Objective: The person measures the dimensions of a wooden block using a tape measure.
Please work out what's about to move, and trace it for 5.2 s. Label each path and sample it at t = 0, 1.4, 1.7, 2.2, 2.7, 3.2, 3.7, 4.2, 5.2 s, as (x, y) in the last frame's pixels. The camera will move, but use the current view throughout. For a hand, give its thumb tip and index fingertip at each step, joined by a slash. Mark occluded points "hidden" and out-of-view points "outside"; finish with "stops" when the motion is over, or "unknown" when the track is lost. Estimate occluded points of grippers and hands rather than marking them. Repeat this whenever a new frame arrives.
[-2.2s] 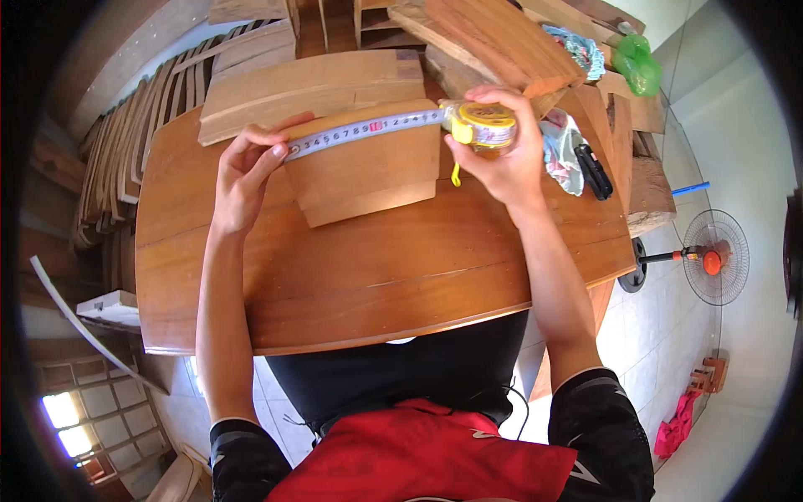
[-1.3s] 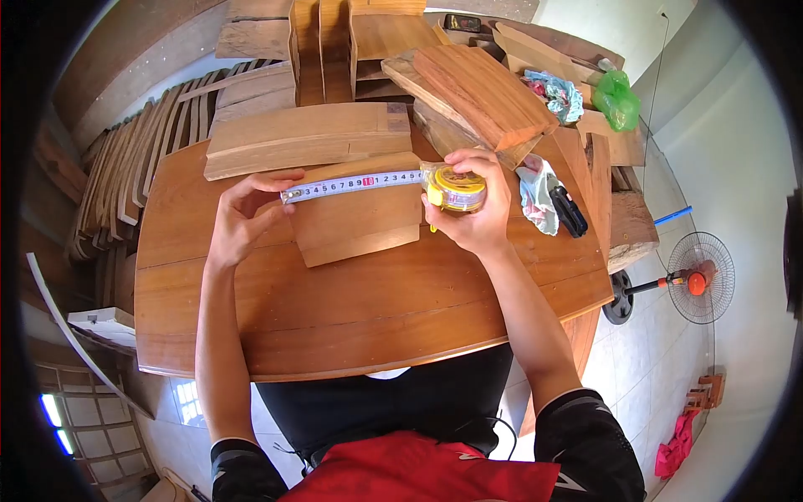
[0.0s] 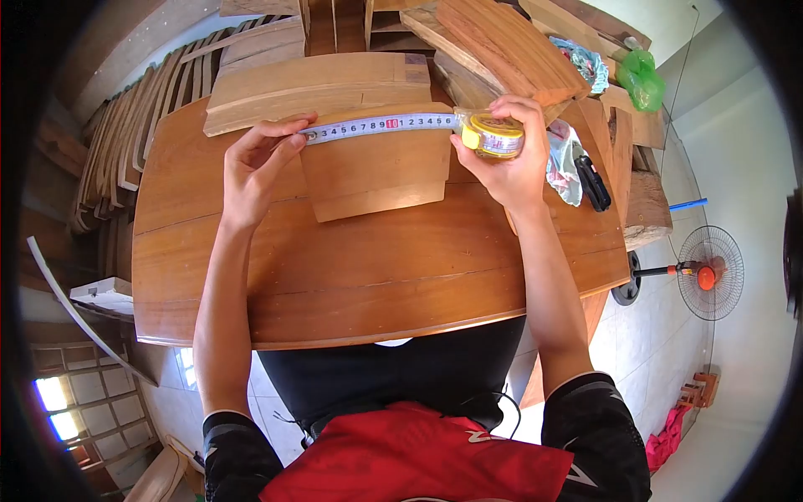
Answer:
left hand: (295, 142)/(303, 129) (293, 144)/(303, 134) (294, 144)/(303, 133) (294, 143)/(303, 132) (297, 142)/(292, 134) (296, 142)/(292, 138) (298, 141)/(291, 144) (296, 142)/(288, 147) (296, 144)/(290, 141)

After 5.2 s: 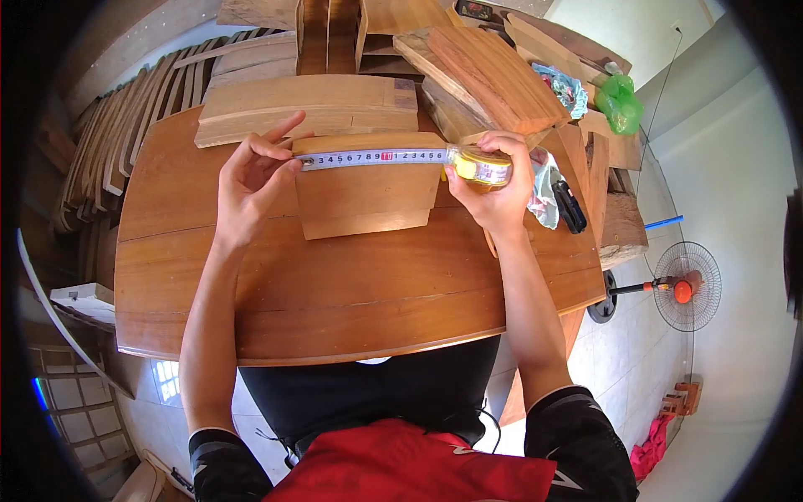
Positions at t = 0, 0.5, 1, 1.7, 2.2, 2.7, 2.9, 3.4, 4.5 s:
left hand: (290, 163)/(286, 160) (291, 165)/(293, 157) (292, 165)/(293, 158) (298, 170)/(293, 165) (302, 174)/(290, 173) (302, 194)/(287, 188) (301, 195)/(286, 190) (301, 185)/(291, 147) (295, 175)/(295, 166)

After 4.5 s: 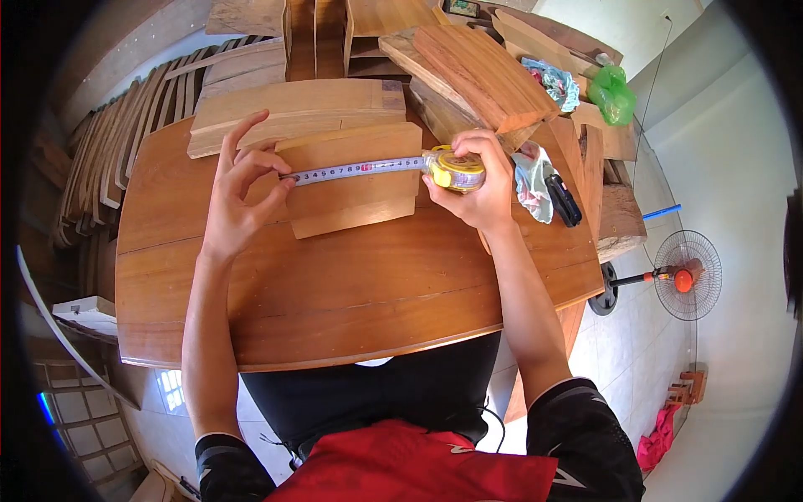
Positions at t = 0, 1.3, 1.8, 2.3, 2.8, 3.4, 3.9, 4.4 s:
yellow tape measure: (457, 171) (451, 170) (446, 171) (466, 163) (454, 168) (447, 167) (437, 165) (439, 148)
left hand: (284, 182)/(284, 173) (286, 193)/(283, 192) (296, 203)/(292, 198) (301, 200)/(294, 191) (296, 198)/(297, 184) (302, 203)/(294, 196) (297, 193)/(293, 189) (297, 208)/(292, 208)
right hand: (428, 176)/(459, 155) (426, 176)/(455, 150) (423, 178)/(450, 151) (444, 168)/(473, 148) (431, 177)/(454, 154) (424, 175)/(449, 152) (415, 174)/(438, 149) (419, 161)/(443, 128)

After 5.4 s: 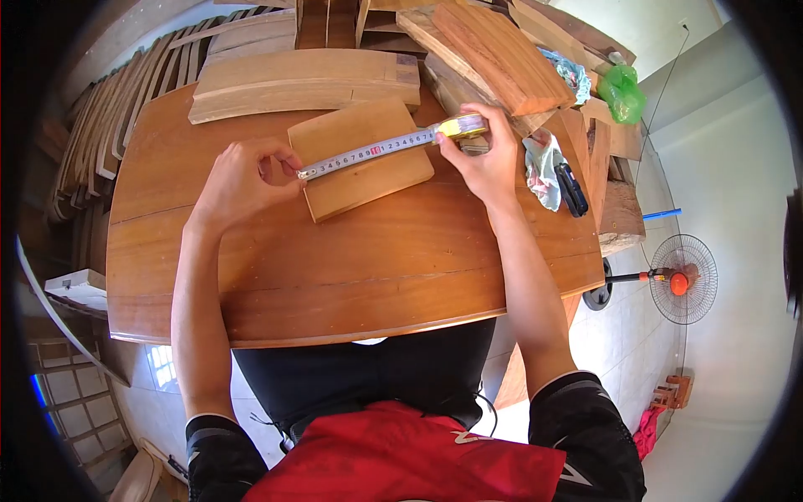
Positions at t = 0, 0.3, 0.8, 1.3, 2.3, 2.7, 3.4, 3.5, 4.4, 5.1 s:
yellow tape measure: (462, 127) (456, 132) (453, 133) (463, 150) (456, 150) (455, 150) (454, 151) (455, 151) (432, 164) (424, 177)
short rectangular wooden block: (360, 158) (360, 158) (360, 158) (360, 158) (360, 158) (360, 158) (360, 158) (360, 158) (340, 145) (332, 154)
left hand: (296, 183)/(289, 169) (298, 186)/(290, 172) (299, 186)/(293, 171) (300, 204)/(292, 189) (301, 191)/(292, 185) (307, 191)/(291, 185) (307, 189)/(290, 190) (307, 190)/(289, 191) (279, 173)/(262, 174) (269, 181)/(255, 182)
right hand: (439, 138)/(462, 108) (434, 141)/(456, 115) (432, 143)/(454, 118) (442, 158)/(464, 136) (435, 159)/(454, 136) (434, 160)/(453, 137) (432, 161)/(451, 137) (431, 160)/(452, 137) (408, 181)/(433, 150) (404, 195)/(398, 161)

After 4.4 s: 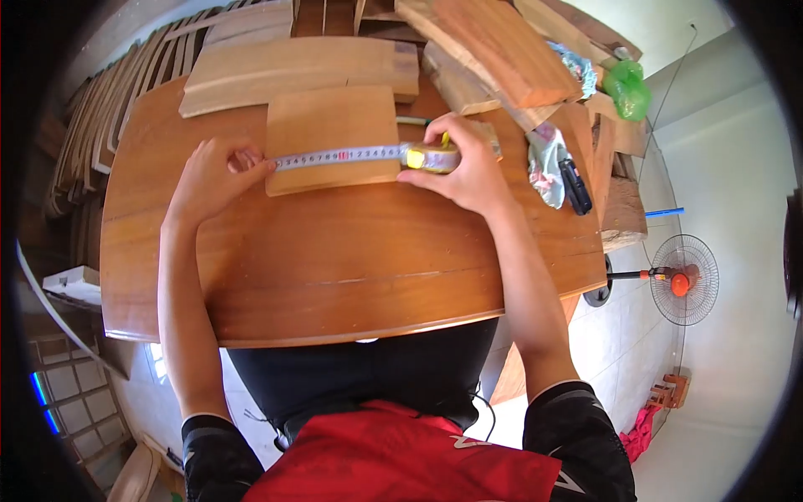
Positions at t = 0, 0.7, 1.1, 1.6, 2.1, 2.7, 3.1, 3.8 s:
yellow tape measure: (430, 158) (421, 172) (417, 187) (409, 210) (413, 220) (413, 220) (411, 211) (436, 164)
short rectangular wooden block: (333, 138) (323, 147) (316, 166) (313, 181) (313, 181) (313, 181) (313, 181) (341, 155)
teal and white toothbrush: (409, 120) (409, 120) (409, 120) (409, 120) (402, 113) (436, 102) stops
left hand: (269, 167)/(253, 168) (259, 176)/(245, 176) (248, 203)/(236, 199) (239, 216)/(227, 213) (250, 217)/(234, 213) (249, 216)/(232, 212) (252, 208)/(236, 209) (277, 176)/(262, 170)
right hand: (404, 176)/(431, 143) (400, 190)/(394, 155) (398, 206)/(386, 174) (402, 179)/(393, 152) (450, 131)/(446, 117) (441, 142)/(456, 134) (401, 237)/(394, 187) (429, 169)/(418, 152)

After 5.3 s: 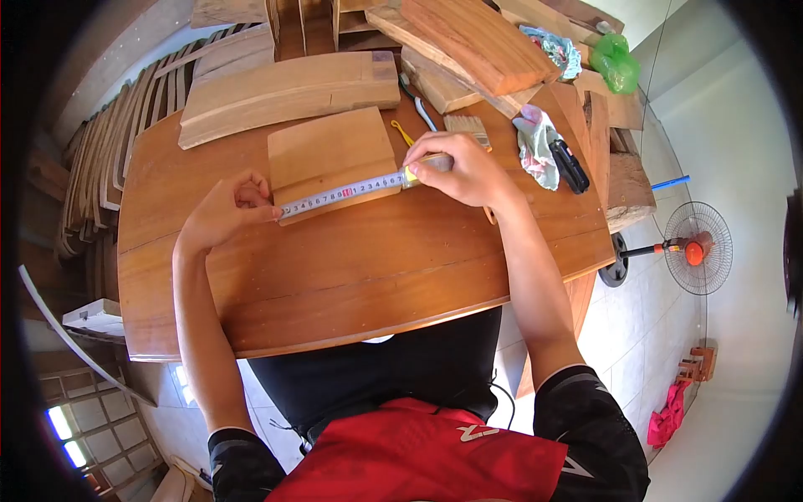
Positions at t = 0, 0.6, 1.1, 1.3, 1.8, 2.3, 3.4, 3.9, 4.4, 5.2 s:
left hand: (276, 214)/(262, 200) (274, 225)/(265, 210) (277, 224)/(269, 210) (275, 225)/(268, 211) (268, 215)/(263, 205) (270, 217)/(265, 206) (267, 207)/(263, 196) (269, 202)/(264, 193) (266, 195)/(260, 189) (269, 193)/(265, 193)
right hand: (415, 172)/(415, 167) (410, 172)/(412, 168) (409, 172)/(411, 167) (410, 173)/(412, 168) (419, 160)/(420, 156) (406, 163)/(411, 157) (409, 156)/(423, 148) (404, 164)/(415, 152) stops

